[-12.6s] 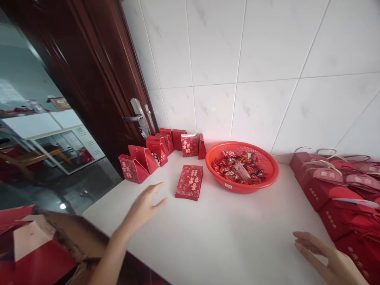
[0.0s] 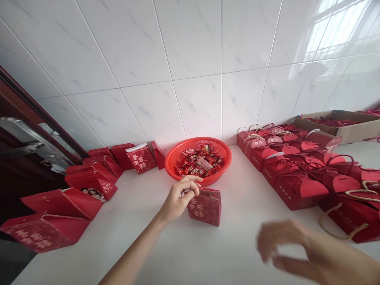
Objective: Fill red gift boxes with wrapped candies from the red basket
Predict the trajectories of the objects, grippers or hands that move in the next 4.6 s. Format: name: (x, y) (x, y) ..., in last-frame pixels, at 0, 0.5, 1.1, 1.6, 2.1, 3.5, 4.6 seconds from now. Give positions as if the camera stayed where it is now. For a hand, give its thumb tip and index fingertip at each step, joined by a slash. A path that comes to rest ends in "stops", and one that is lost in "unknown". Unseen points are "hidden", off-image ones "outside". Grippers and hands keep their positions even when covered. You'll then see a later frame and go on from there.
left hand: (196, 190)/(196, 198) (193, 186)/(201, 182) (198, 177)/(205, 171) (199, 157)/(195, 151) (198, 156)/(197, 155) (186, 167)/(188, 168) (195, 153)/(195, 148)
right hand: (268, 258)/(261, 260) (213, 187)/(206, 191) (206, 153)/(204, 156) (196, 158)/(198, 155) (199, 167)/(199, 161) (201, 157)/(205, 155) (201, 155)/(205, 154)

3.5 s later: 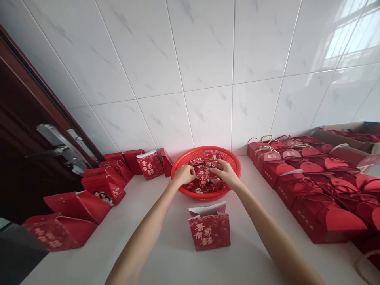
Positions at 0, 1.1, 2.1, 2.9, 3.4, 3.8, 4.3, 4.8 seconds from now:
long pale pink candy packet: hidden hidden (212, 175) (208, 169) (207, 170) (207, 166) (208, 157) (208, 157)
red candy packet with black and white lettering: (213, 165) (212, 164) (223, 159) (221, 158) (216, 160) stops
left hand: (193, 177)/(195, 178) (203, 163)/(203, 158) (204, 170)/(211, 167) (207, 163)/(207, 163) (209, 166)/(208, 160) (204, 160)/(203, 156) (208, 152)/(206, 148) (211, 153)/(208, 152)
right hand: (209, 169)/(213, 167) (208, 167)/(213, 166) (218, 157)/(223, 158) (216, 157)/(220, 159) (211, 161)/(213, 160) (214, 159)/(213, 158) (217, 157)/(216, 158) (214, 159)/(213, 159)

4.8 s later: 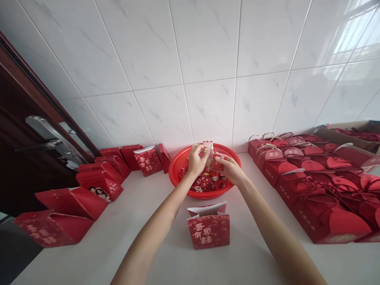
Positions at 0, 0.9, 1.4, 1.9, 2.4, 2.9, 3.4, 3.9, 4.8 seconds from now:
long pale pink candy packet: (208, 154) (215, 153) (214, 154) (213, 154) (214, 154) (213, 154) (213, 152) (211, 152) (201, 158)
small red candy with white label: hidden hidden hidden hidden (201, 166) (199, 164) (199, 162) (200, 160) (184, 192)
left hand: (211, 150)/(208, 149) (208, 175)/(208, 173) (196, 166)/(200, 166) (202, 191)/(206, 188) (208, 166)/(203, 172) (208, 164)/(203, 168) (208, 162)/(201, 167) (206, 162)/(205, 163) (189, 193)/(198, 186)
right hand: (215, 157)/(213, 157) (218, 153)/(217, 154) (218, 153)/(217, 154) (218, 154)/(216, 156) (218, 153)/(217, 154) (217, 154)/(217, 155) (215, 157)/(216, 155) (214, 157)/(214, 155) (209, 170)/(207, 162)

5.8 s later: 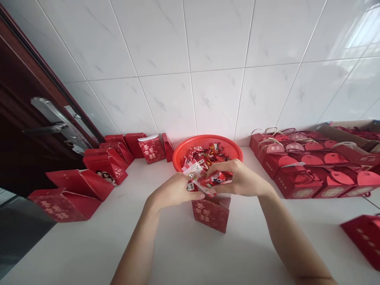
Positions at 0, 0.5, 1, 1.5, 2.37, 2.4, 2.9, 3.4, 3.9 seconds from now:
red candy packet with black and white lettering: (218, 178) (223, 178) (222, 180) (219, 180) (214, 190) (214, 190) (212, 197) hidden hidden
small red candy with white label: (191, 187) (193, 186) (193, 185) (194, 185) (194, 186) (194, 186) (195, 183) (194, 180) (198, 178)
left hand: (205, 195)/(208, 186) (207, 199)/(211, 189) (208, 200)/(212, 178) (208, 202)/(212, 181) (207, 203)/(213, 179) (207, 203)/(213, 178) (207, 203)/(210, 172) (205, 199)/(209, 168) (208, 190)/(210, 155)
right hand: (209, 190)/(204, 183) (218, 184)/(220, 185) (215, 188)/(215, 184) (215, 195)/(216, 185) (213, 183)/(206, 181) (213, 182)/(206, 180) (218, 189)/(208, 190) (214, 194)/(212, 202) (205, 182)/(208, 176)

